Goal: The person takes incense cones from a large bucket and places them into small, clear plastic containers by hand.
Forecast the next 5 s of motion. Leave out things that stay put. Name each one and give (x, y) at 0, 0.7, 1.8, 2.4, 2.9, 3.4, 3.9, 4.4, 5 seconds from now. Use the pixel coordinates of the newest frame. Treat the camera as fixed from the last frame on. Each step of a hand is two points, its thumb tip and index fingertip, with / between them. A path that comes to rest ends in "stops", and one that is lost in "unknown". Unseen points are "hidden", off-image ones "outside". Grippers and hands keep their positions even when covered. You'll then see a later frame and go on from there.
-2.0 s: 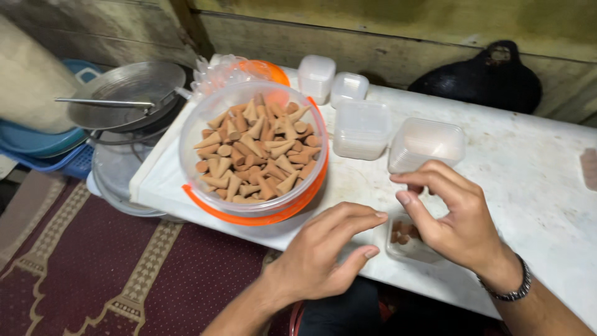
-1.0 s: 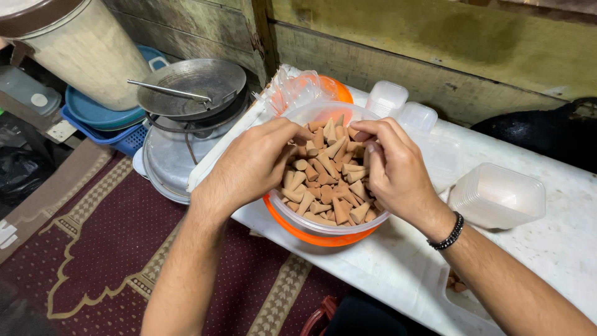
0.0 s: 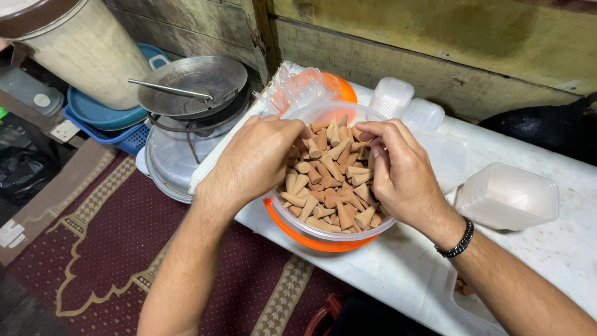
reddish-brown incense cone: hidden hidden (349, 161) (349, 160) (428, 178) (536, 296) (485, 300) (483, 296) (496, 300)
reddish-brown incense cone: hidden hidden hidden hidden hidden (497, 258) (480, 253) (483, 257) (493, 261)
left hand: (297, 150)/(304, 146) (295, 159)/(286, 154) (344, 158)/(348, 155) (299, 152)/(303, 146) (354, 181)/(368, 178) (488, 260)/(490, 252) (472, 256)/(473, 249) (475, 259)/(474, 252) (485, 264)/(484, 254)
right hand: (380, 149)/(358, 128) (380, 150)/(360, 131) (352, 172)/(364, 153) (353, 172)/(365, 152) (420, 183)/(433, 168) (541, 304)/(544, 289) (491, 308)/(488, 304) (488, 303)/(486, 298) (522, 293)/(523, 284)

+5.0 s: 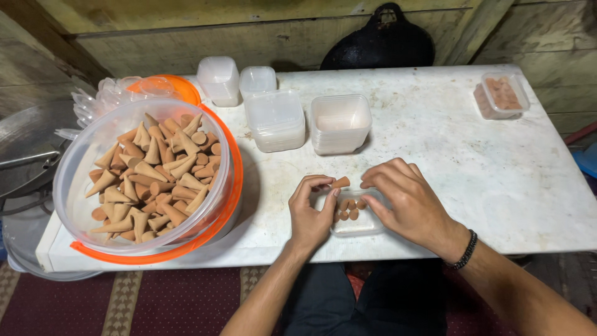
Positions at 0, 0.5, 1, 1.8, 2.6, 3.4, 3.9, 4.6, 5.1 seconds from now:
reddish-brown incense cone: (340, 183) (373, 190) (367, 213) (364, 213) (364, 212) hidden hidden hidden hidden
left hand: (337, 189)/(331, 181) (361, 221)/(338, 173) (359, 244)/(340, 178) (359, 245)/(342, 180) (358, 245)/(343, 181) (238, 243)/(221, 213) (99, 191)/(102, 179) (154, 192)/(153, 182) (79, 187)/(80, 181)
right hand: (368, 198)/(364, 190) (375, 196)/(368, 192) (375, 214)/(374, 216) (368, 211)/(370, 212) (376, 214)/(369, 205) (255, 152)/(244, 139) (141, 136)/(123, 133) (167, 142)/(133, 134) (162, 148)/(133, 140)

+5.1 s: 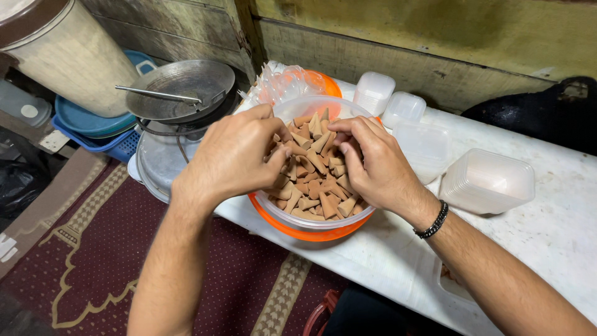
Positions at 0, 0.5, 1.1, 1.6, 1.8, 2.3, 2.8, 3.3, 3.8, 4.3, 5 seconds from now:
reddish-brown incense cone: hidden hidden hidden (330, 145) (337, 142) (338, 142) (338, 142) (350, 140) (519, 230) (489, 283) (444, 281)
reddish-brown incense cone: hidden hidden hidden hidden hidden hidden hidden hidden (480, 254) (451, 233) (450, 235)
left hand: (280, 151)/(277, 145) (270, 156)/(265, 152) (301, 126)/(298, 125) (321, 141)/(319, 131) (321, 159)/(314, 155) (320, 162)/(320, 150) (323, 159)/(320, 150) (322, 170)/(316, 146) (469, 255)/(472, 242) (444, 233)/(448, 226) (443, 235)/(447, 227)
right hand: (345, 144)/(330, 130) (343, 149)/(328, 132) (346, 149)/(329, 130) (339, 150)/(348, 132) (342, 147)/(354, 130) (341, 148)/(353, 130) (342, 148)/(353, 131) (357, 143)/(361, 116) (521, 237)/(527, 222) (494, 285)/(486, 280) (446, 284)/(445, 284)

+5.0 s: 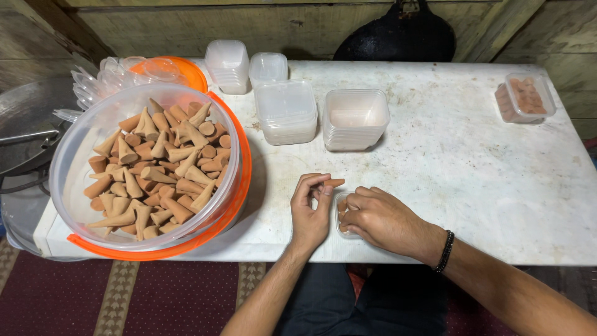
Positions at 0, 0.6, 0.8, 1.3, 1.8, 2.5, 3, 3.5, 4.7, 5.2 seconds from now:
reddish-brown incense cone: (334, 183) (337, 187) (337, 189) (359, 222) (354, 225) (355, 226) (355, 228) hidden hidden hidden
left hand: (330, 184)/(331, 176) (332, 186)/(334, 178) (332, 188)/(335, 180) (334, 193)/(341, 177) (337, 197)/(345, 177) (337, 198)/(344, 177) (339, 198)/(343, 177) (298, 223)/(304, 205) (112, 173)/(102, 157) (115, 166)/(81, 115)
right hand: (347, 228)/(348, 228) (353, 195)/(348, 180) (351, 194)/(345, 187) (368, 225)/(369, 223) (358, 225)/(362, 223) (361, 228)/(365, 225) (371, 221)/(370, 218) (319, 185)/(308, 174) (172, 131)/(132, 118) (131, 163)/(107, 145)

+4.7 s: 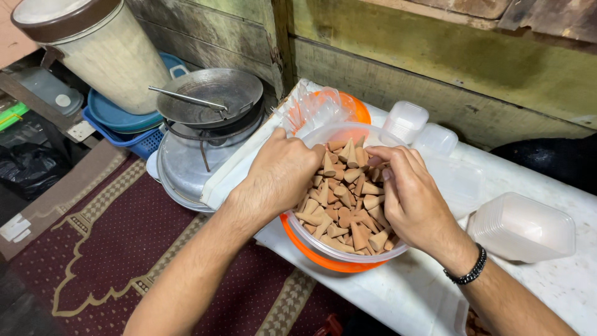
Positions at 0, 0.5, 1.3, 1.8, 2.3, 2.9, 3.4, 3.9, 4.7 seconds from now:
reddish-brown incense cone: hidden (354, 177) (370, 160) (379, 156) (379, 157) (378, 157) (380, 157) (379, 157) (495, 260)
left hand: (308, 177)/(311, 163) (347, 184)/(353, 140) (338, 212)/(341, 196) (350, 240)/(368, 231) (341, 245)/(353, 222) (343, 224)/(350, 216) (327, 190)/(337, 180) (340, 239)/(347, 236) (483, 309)/(473, 301)
right hand: (388, 174)/(368, 152) (360, 187)/(352, 167) (378, 171)/(384, 162) (387, 166)/(395, 157) (385, 166)/(393, 159) (385, 167)/(393, 159) (386, 166)/(394, 157) (385, 166)/(393, 159) (501, 268)/(508, 259)

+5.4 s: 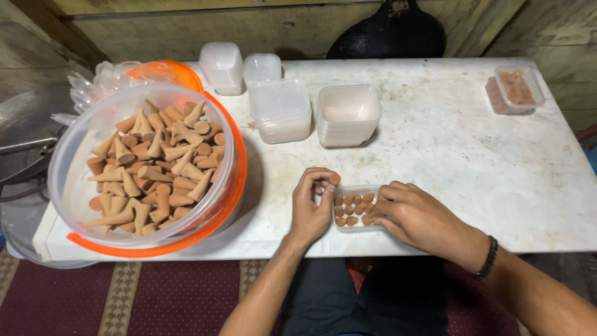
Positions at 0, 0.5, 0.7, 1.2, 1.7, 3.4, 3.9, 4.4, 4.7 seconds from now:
reddish-brown incense cone: (334, 179) (339, 183) (339, 183) (341, 184) (340, 185) (383, 202) (379, 206) (376, 218) hidden
right hand: (376, 221)/(373, 220) (367, 220)/(368, 220) (368, 220)/(369, 220) (365, 221)/(363, 221) (355, 200)/(351, 181) (379, 209)/(371, 198) (393, 208)/(379, 206) (382, 213)/(381, 221) (378, 214)/(375, 222)

